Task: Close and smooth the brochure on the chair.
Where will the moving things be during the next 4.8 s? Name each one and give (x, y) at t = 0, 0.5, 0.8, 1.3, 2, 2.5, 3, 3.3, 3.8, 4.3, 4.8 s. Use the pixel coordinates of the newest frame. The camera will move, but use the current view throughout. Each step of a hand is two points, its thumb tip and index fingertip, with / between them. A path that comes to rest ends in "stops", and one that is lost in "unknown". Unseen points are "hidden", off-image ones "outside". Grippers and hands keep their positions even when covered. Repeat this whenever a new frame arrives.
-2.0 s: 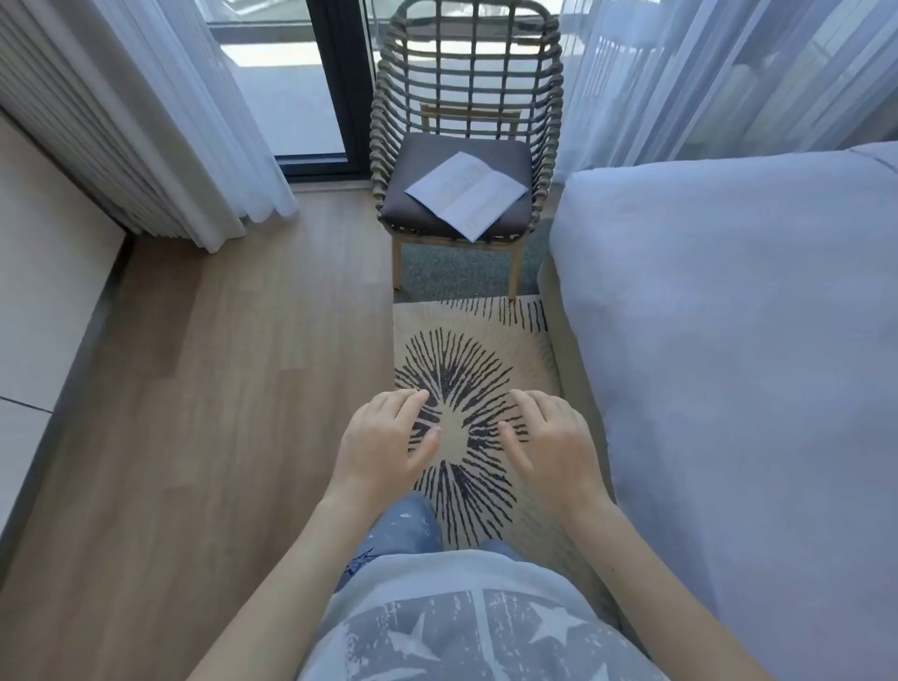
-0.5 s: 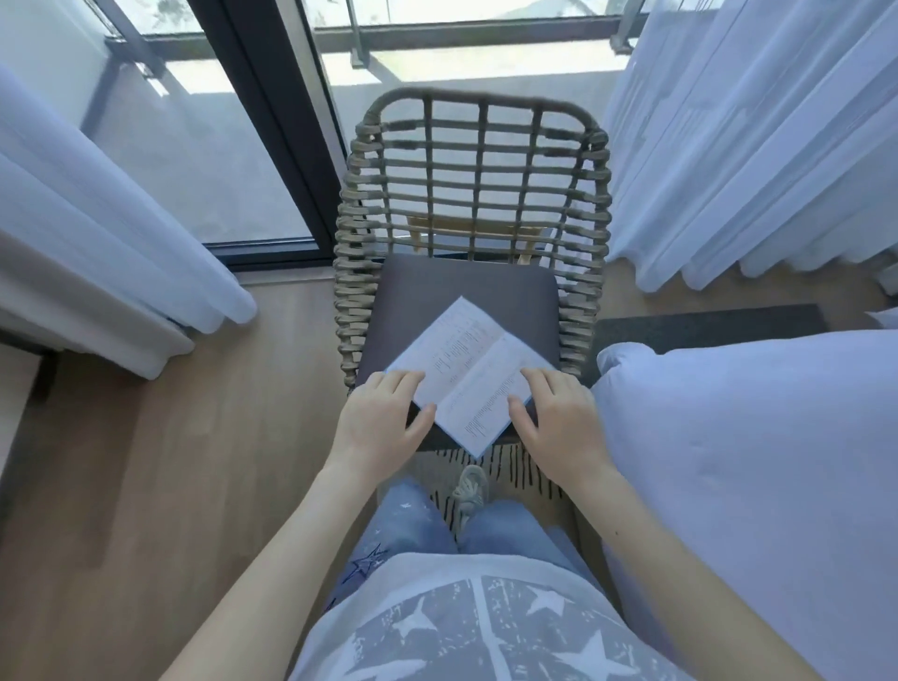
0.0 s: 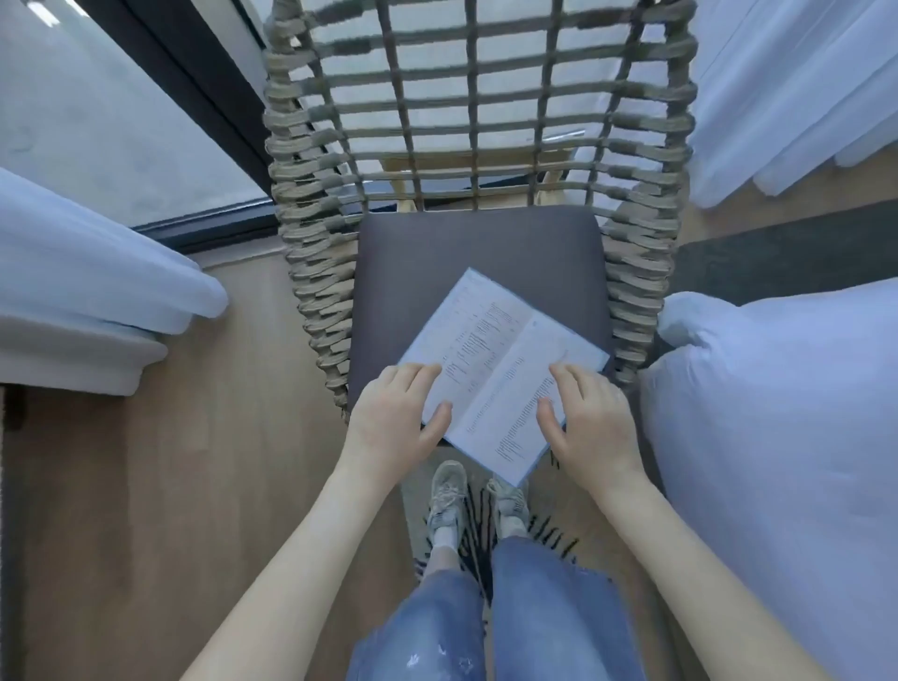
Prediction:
white brochure with blue border: (502, 371) (502, 371) (495, 375) (490, 372) (464, 306) (463, 302) (463, 301) (464, 302) (463, 299) (477, 295) (503, 293)
left hand: (444, 402)/(434, 377) (455, 391)/(452, 371) (451, 371)/(444, 328) (442, 365)/(427, 327) (417, 328)/(391, 300) (417, 326)/(390, 303) (414, 331)/(386, 302) (414, 340)/(393, 312) (392, 316)/(374, 300) (434, 303)/(433, 289) (488, 297)/(489, 285)
right hand: (549, 397)/(558, 377) (511, 409)/(523, 395) (523, 419)/(554, 396) (513, 420)/(554, 401) (509, 329)/(532, 294) (514, 319)/(532, 290) (523, 323)/(544, 294) (532, 343)/(553, 316) stops

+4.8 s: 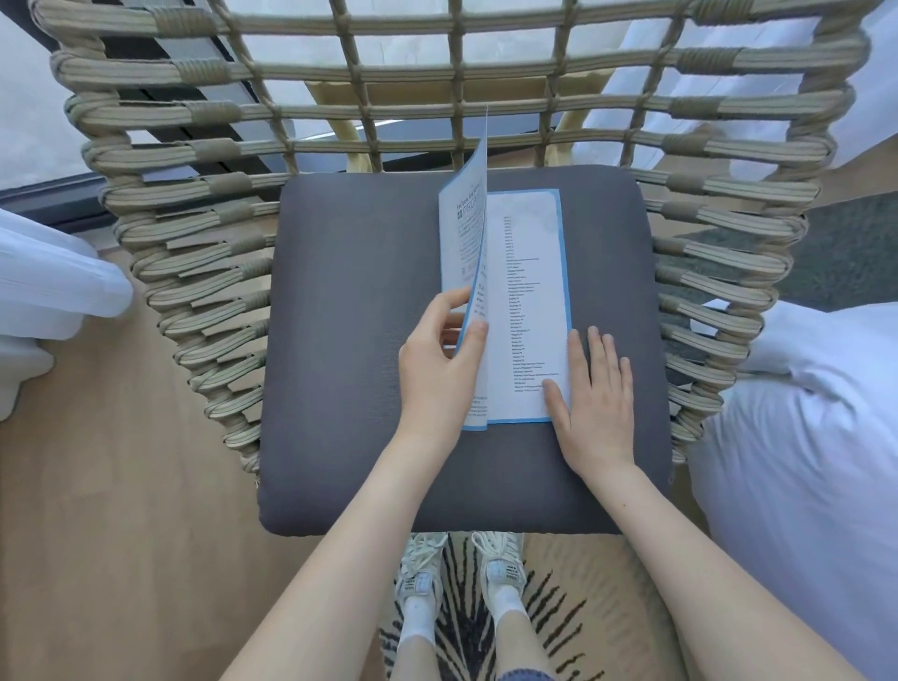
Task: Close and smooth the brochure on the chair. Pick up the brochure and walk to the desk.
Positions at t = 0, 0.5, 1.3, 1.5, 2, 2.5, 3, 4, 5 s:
white brochure with blue border: (502, 302) (519, 296) (504, 318) (504, 317) (503, 324) (503, 322) (501, 316) (503, 318) (502, 362)
left hand: (481, 317)/(483, 295) (552, 359)/(538, 319) (520, 398)/(516, 351) (481, 297)/(472, 249) (473, 262)/(466, 227) (457, 265)/(444, 224) (485, 373)/(475, 331) (463, 391)/(447, 344) (452, 407)/(448, 338)
right hand: (553, 378)/(580, 337) (623, 371)/(634, 332) (587, 354)/(601, 312) (532, 282)/(541, 237) (484, 253)/(486, 220) (525, 253)/(543, 212) (507, 354)/(518, 308) (529, 380)/(536, 333) (562, 411)/(560, 346)

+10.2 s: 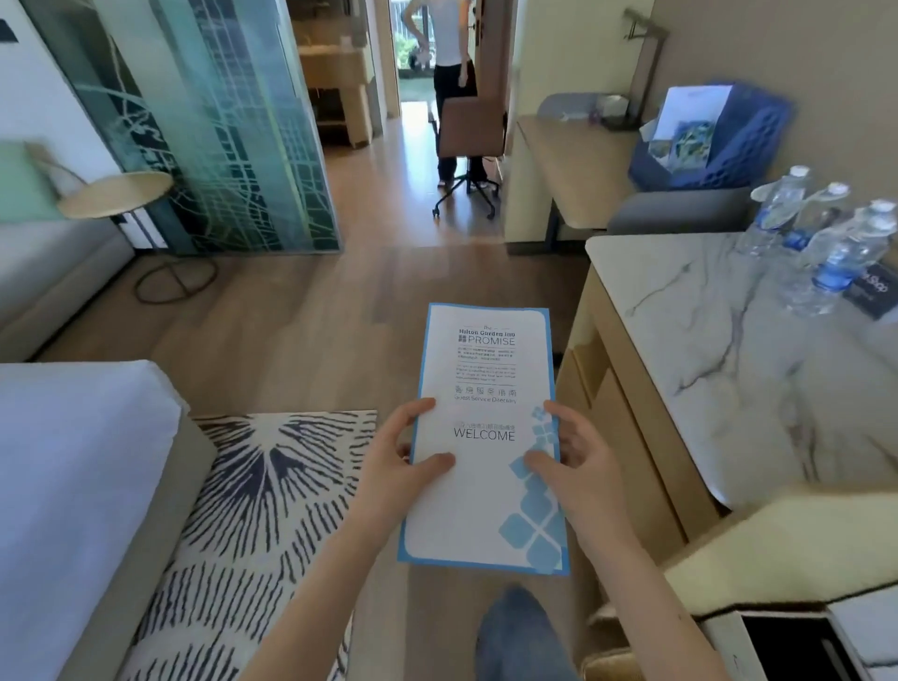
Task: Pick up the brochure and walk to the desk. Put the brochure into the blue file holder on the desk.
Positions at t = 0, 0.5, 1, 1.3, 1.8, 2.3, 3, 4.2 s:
white brochure with blue border: (484, 431) (509, 227) (516, 172) (547, 143) (609, 130) (653, 121) (688, 117) (687, 138)
left hand: (448, 459)/(435, 406) (489, 237)/(482, 212) (500, 175)/(502, 156) (530, 145)/(538, 126) (591, 132)/(605, 116) (630, 122)/(648, 110) (659, 126)/(675, 110) (662, 157)/(678, 132)
right hand: (527, 455)/(541, 413) (534, 243)/(543, 217) (531, 187)/(544, 171) (557, 160)/(572, 147) (611, 144)/(630, 133) (651, 138)/(672, 124) (680, 142)/(709, 115) (682, 162)/(705, 135)

